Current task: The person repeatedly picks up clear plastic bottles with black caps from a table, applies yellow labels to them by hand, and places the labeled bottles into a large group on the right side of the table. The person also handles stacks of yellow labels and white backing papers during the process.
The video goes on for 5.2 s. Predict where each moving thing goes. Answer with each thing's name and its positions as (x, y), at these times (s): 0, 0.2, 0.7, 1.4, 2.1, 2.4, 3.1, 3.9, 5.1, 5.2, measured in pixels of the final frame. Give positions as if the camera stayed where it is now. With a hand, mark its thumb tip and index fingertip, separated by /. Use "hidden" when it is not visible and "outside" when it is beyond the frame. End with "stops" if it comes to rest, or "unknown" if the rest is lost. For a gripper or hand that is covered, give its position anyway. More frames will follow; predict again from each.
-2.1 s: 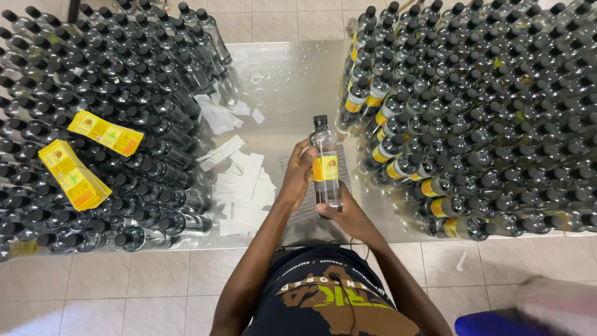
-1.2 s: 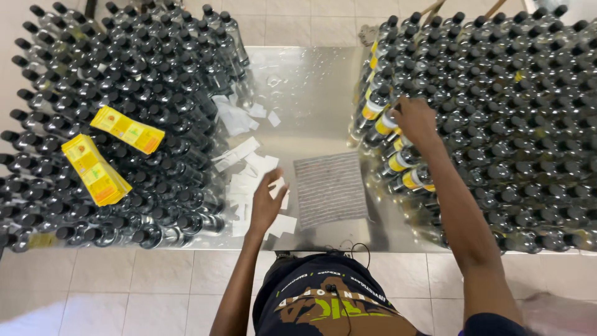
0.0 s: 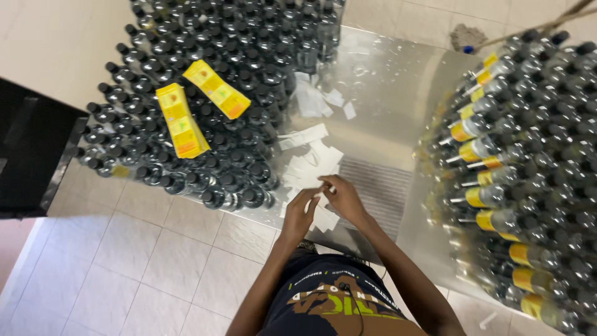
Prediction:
clear bottle with black cap: hidden (274, 177) (330, 176) (380, 199) (418, 199) stops
yellow label: hidden hidden (223, 86) (337, 149) (416, 198) (418, 200) (413, 201) (412, 226) (406, 220) (407, 219)
left hand: (320, 198)/(324, 189) (262, 184)/(260, 179) (234, 121)/(238, 109) (316, 142)/(305, 135) (397, 191)/(397, 183) (404, 191)/(403, 187) (402, 195)/(402, 191) (411, 199)/(411, 197) (414, 205)/(421, 195) (415, 206)/(422, 195)
right hand: (323, 189)/(317, 177) (277, 188)/(273, 158) (324, 185)/(335, 176) (380, 184)/(398, 175) (407, 202)/(425, 183) (409, 204)/(423, 185) (408, 205)/(418, 190) (422, 201)/(415, 196) (440, 209)/(434, 201) (432, 214)/(428, 206)

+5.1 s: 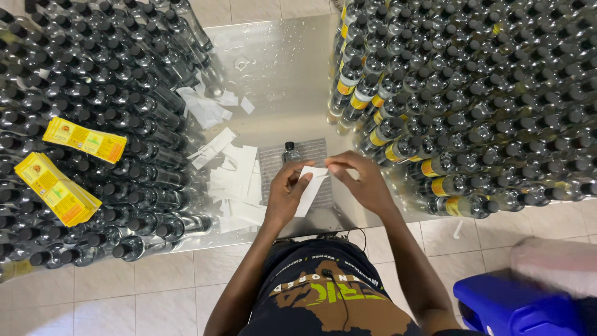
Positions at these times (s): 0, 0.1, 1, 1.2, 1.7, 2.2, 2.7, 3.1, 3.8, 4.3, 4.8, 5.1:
yellow label: (310, 189) (310, 188) (314, 177) (311, 185) (330, 157) (280, 178) (295, 183) (295, 188) (298, 179) stops
white backing paper: hidden hidden (305, 175) (293, 169) (229, 178) stops
left hand: (311, 172)/(313, 161) (311, 173)/(314, 160) (302, 169)/(311, 166) (282, 167)/(292, 165) (210, 188)/(201, 189) (269, 178)/(283, 178) (278, 177)/(280, 173) (282, 183)/(279, 182) (286, 176)/(276, 177) stops
right hand: (330, 167)/(325, 161) (326, 173)/(323, 168) (314, 175)/(311, 168) (315, 177)/(311, 169) (346, 156)/(342, 150) (303, 197)/(288, 196) (328, 186)/(324, 172) (306, 193)/(307, 187) (307, 173)/(311, 174) stops

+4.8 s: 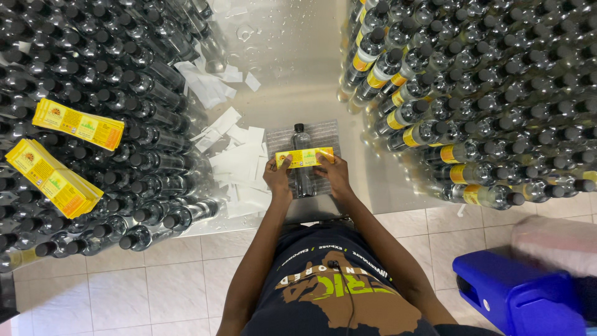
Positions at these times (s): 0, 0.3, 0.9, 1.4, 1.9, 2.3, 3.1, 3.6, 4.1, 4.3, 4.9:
clear bottle with black cap: (302, 161) (302, 161) (302, 161) (309, 167) (334, 202) (357, 190) (341, 179) (344, 183) (338, 173) (332, 173) (328, 166)
yellow label: (305, 158) (304, 158) (303, 157) (305, 158) (326, 184) (336, 189) (334, 166) (337, 170) (332, 157) (327, 157) (324, 159)
left hand: (291, 156)/(281, 157) (292, 156)/(281, 158) (292, 154)/(275, 156) (266, 131)/(259, 110) (319, 140)/(319, 116) (330, 138)/(339, 115) (318, 129)/(321, 103) (321, 129)/(327, 102) (320, 115)/(330, 112) (297, 110)/(329, 115) (293, 112)/(320, 121)
right hand: (316, 153)/(318, 154) (315, 154)/(318, 155) (297, 177)/(334, 154) (328, 184)/(334, 148) (353, 160)/(349, 125) (333, 167)/(369, 109) (319, 178)/(350, 134) (329, 199)/(344, 144) (358, 195)/(321, 198) (338, 197)/(321, 204) (318, 190)/(343, 159)

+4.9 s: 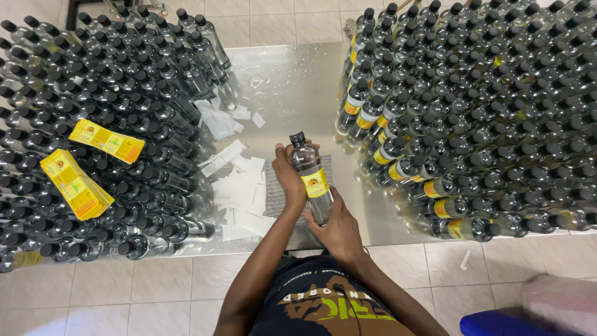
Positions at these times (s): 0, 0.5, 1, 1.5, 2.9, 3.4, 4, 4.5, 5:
clear bottle with black cap: (313, 180) (328, 178) (347, 166) (372, 134) stops
clear bottle with black cap: (190, 230) (190, 230) (190, 230) (190, 230) (219, 218) (304, 190) (300, 186) stops
yellow label: (314, 183) (329, 181) (344, 170) (368, 137) stops
yellow label: hidden hidden hidden hidden hidden (248, 173) (303, 171) (313, 181) (312, 182)
left hand: (288, 137)/(310, 146) (327, 168)/(313, 141) (355, 181)/(338, 141) (255, 214)/(251, 199) (96, 160)/(91, 157) (227, 180)/(218, 167) (298, 180)/(293, 168) (300, 177)/(300, 171) (309, 186)/(309, 175)
right hand: (308, 211)/(333, 186) (324, 215)/(331, 190) (354, 158)/(359, 148) (379, 130)/(388, 117) (214, 235)/(224, 221) (295, 191)/(314, 191) (301, 184)/(304, 163) (306, 187)/(310, 169) (316, 181)/(316, 174)

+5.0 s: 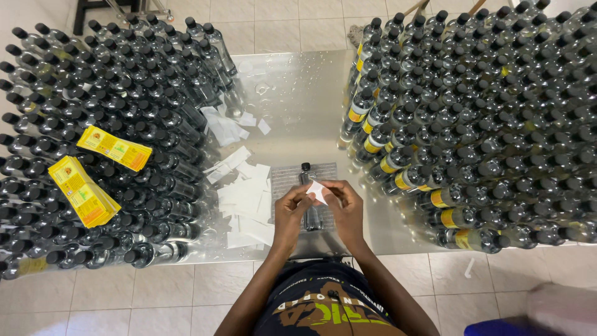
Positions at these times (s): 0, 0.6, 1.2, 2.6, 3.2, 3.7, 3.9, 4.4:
yellow label: (317, 191) (296, 188) (310, 202) (332, 190) (295, 204) (310, 205) (313, 210) (313, 199)
white backing paper: hidden (326, 201) (306, 233) (242, 197) (241, 192) stops
left hand: (315, 196)/(315, 185) (277, 185)/(274, 172) (303, 193)/(297, 174) (211, 201)/(212, 194) (291, 199)/(291, 195) (293, 204)/(292, 210) (299, 205)/(299, 211) (298, 198)/(296, 201)
right hand: (322, 190)/(322, 184) (345, 214)/(344, 221) (320, 196)/(319, 192) (357, 185)/(356, 182) (314, 224)/(308, 224) (339, 218)/(335, 204) (325, 206)/(327, 205) (325, 194)/(326, 195)

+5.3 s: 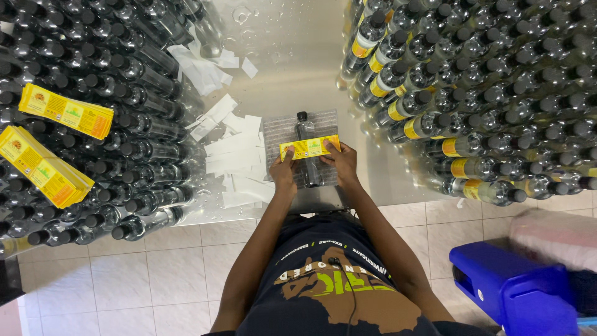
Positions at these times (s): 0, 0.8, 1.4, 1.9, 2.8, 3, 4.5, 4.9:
clear bottle with black cap: (308, 149) (305, 150) (303, 140) (305, 192) (315, 165) (313, 164) (302, 160) (308, 160)
yellow label: (310, 147) (308, 147) (303, 140) (314, 189) (321, 160) (319, 161) (308, 162) (312, 160)
left hand: (293, 146)/(292, 149) (295, 145)/(294, 148) (240, 146)/(252, 127) (301, 144)/(300, 108) (300, 129)/(295, 99) (293, 126)/(286, 90) (266, 110)/(285, 111) (260, 117)/(293, 118)
right hand: (323, 140)/(325, 143) (304, 161)/(341, 142) (321, 173)/(344, 132) (346, 166)/(336, 130) (307, 173)/(343, 118) (305, 172)/(335, 129) (296, 195)/(323, 151) (298, 195)/(333, 146)

